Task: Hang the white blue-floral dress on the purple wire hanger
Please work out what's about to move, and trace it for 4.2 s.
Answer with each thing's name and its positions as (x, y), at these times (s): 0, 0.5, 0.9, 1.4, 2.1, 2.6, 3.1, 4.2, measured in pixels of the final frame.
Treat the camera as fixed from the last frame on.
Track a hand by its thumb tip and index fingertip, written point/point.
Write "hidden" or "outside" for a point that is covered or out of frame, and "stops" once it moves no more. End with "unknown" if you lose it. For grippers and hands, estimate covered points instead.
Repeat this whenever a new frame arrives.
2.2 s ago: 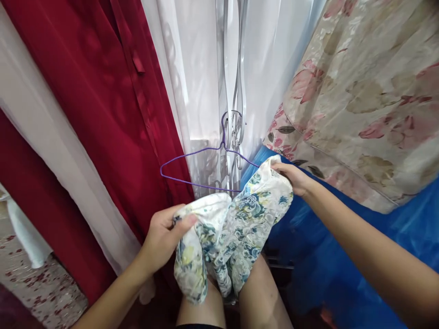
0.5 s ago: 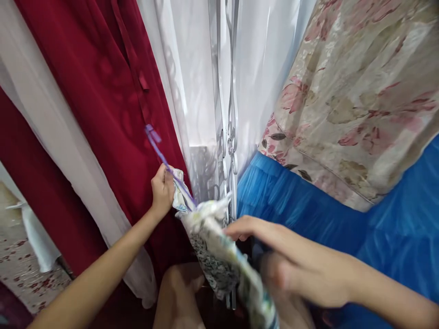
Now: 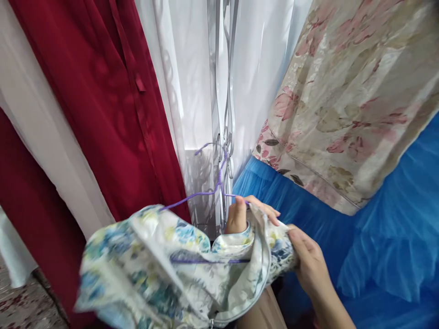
white blue-floral dress: (185, 274) (238, 236) (237, 252) (225, 237) (228, 239) (228, 230) (229, 220) (243, 235)
purple wire hanger: (219, 194) (250, 155) (233, 172) stops
left hand: (244, 197)/(263, 218) (208, 224)/(225, 229) (221, 272)/(213, 252) (228, 278)/(221, 252) (221, 271)/(215, 261) (242, 281)/(245, 286) (238, 245)/(244, 247) (201, 239)/(202, 239)
right hand: (283, 231)/(273, 230) (317, 192)/(310, 197) (307, 208)/(304, 205) (231, 266)/(238, 284) (235, 272)/(240, 295) (243, 238)/(249, 259) (249, 181)/(246, 191) (272, 245)/(269, 254)

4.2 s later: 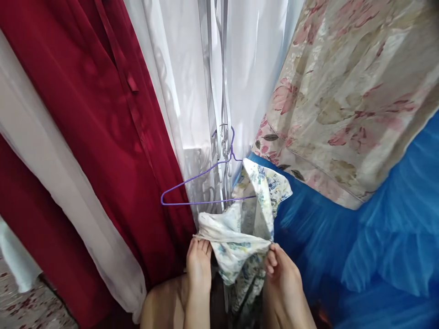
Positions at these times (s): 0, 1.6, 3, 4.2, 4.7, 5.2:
white blue-floral dress: (244, 233) (246, 278) (221, 260) (225, 263) (254, 243) (234, 259)
left hand: (202, 238)/(203, 238) (180, 256)/(180, 253) (175, 198)/(171, 198) (203, 172)/(199, 181) (189, 176)/(189, 180) (161, 195)/(164, 191)

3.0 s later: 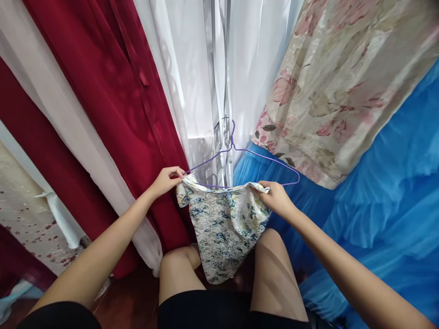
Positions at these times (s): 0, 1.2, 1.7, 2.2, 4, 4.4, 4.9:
white blue-floral dress: (223, 224) (225, 224) (247, 210) (233, 223) hidden (212, 224) (217, 216)
purple wire hanger: (233, 159) (233, 159) (233, 159) (229, 151) hidden hidden (218, 154)
left hand: (185, 179)/(182, 179) (208, 157)/(205, 165) (197, 161)/(196, 164) (174, 176)/(176, 174) unknown
right hand: (253, 188)/(260, 196) (264, 190)/(263, 185) (288, 175)/(279, 179) (283, 170)/(266, 176) (280, 250)/(264, 251) (233, 222)/(234, 229) (234, 225)/(235, 230)

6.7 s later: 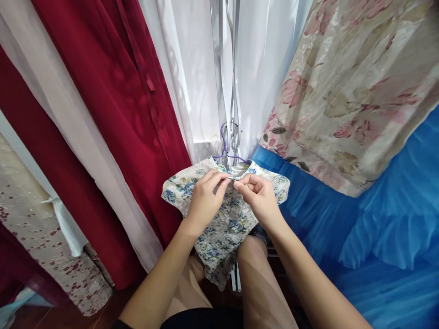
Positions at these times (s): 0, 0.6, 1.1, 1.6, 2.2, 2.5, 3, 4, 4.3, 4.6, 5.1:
white blue-floral dress: (226, 215) (238, 207) (250, 227) (256, 259) (275, 260) (266, 217) (235, 217) (241, 207) (224, 239) (172, 261) (220, 203)
purple wire hanger: (226, 155) (226, 155) (226, 155) (226, 155) (226, 155) (226, 155) (226, 155) (227, 147) (170, 180) (187, 198) (254, 148)
left hand: (229, 180)/(235, 178) (177, 195)/(177, 193) (211, 227)/(213, 227) (238, 240)/(245, 242) (221, 262)/(216, 260) (225, 248)/(219, 247) (183, 212)/(179, 215) (199, 167)/(196, 164) (176, 166)/(186, 181) (211, 168)/(222, 189) (172, 211)/(197, 210)
right hand: (234, 183)/(242, 191) (234, 218)/(240, 229) (273, 235)/(275, 247) (238, 268)/(226, 252) (307, 240)/(305, 234) (297, 158)/(296, 159) (257, 169)/(253, 169) (277, 154)/(280, 161) (245, 217)/(232, 215) (239, 227)/(233, 186) (284, 192)/(292, 177)

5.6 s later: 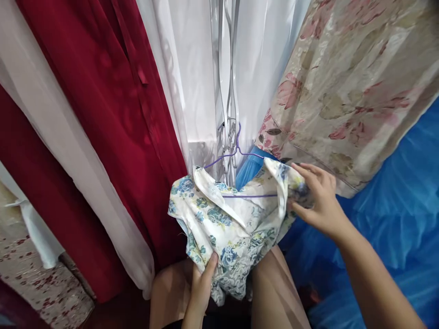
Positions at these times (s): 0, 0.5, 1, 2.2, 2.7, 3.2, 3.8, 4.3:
white blue-floral dress: (230, 224) (227, 223) (232, 210) (237, 204) (255, 214) (269, 254) (265, 277) (222, 215)
left hand: (211, 254)/(206, 243) (224, 262)/(214, 246) (230, 253)/(220, 244) (193, 157)/(196, 159) (207, 211)/(209, 213) (260, 243)/(264, 247) (241, 273)/(225, 273) (188, 181)/(192, 178)
right hand: (292, 201)/(293, 175) (242, 237)/(244, 243) (240, 246)/(246, 262) (236, 196)/(241, 205) (274, 227)/(273, 232) (268, 238)/(246, 238) (298, 290)/(279, 272) (261, 182)/(259, 184)

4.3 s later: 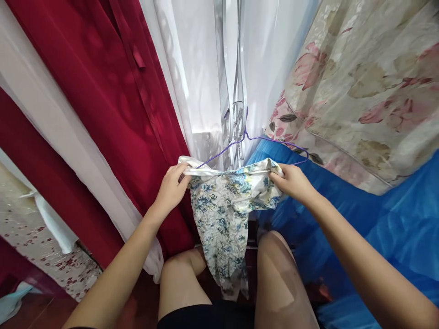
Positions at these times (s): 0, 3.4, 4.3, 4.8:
white blue-floral dress: (226, 210) (216, 213) (218, 204) (224, 200)
right hand: (270, 175)/(268, 177) (237, 240)/(240, 254) (228, 215)/(231, 219) (229, 222)/(230, 230)

